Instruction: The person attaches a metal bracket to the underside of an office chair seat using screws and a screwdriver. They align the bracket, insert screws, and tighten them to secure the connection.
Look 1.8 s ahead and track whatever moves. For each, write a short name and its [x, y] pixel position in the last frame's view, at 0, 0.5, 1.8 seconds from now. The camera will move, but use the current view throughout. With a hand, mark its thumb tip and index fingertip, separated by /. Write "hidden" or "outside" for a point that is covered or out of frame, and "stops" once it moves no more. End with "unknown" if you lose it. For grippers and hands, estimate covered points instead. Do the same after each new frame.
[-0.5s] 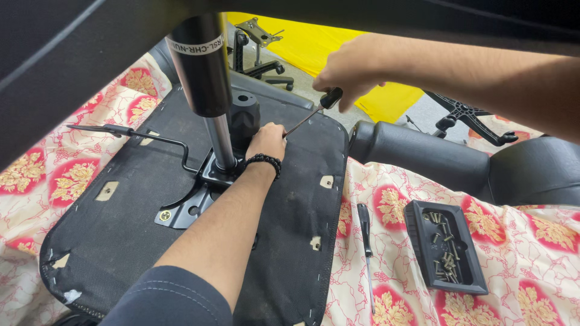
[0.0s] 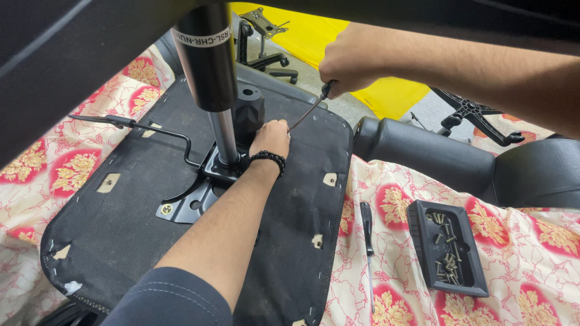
screwdriver with thick black handle: [318, 101] [333, 105] [391, 246]
right hand: [334, 98]/[346, 82] [353, 109]/[356, 93] [356, 218]/[370, 200]

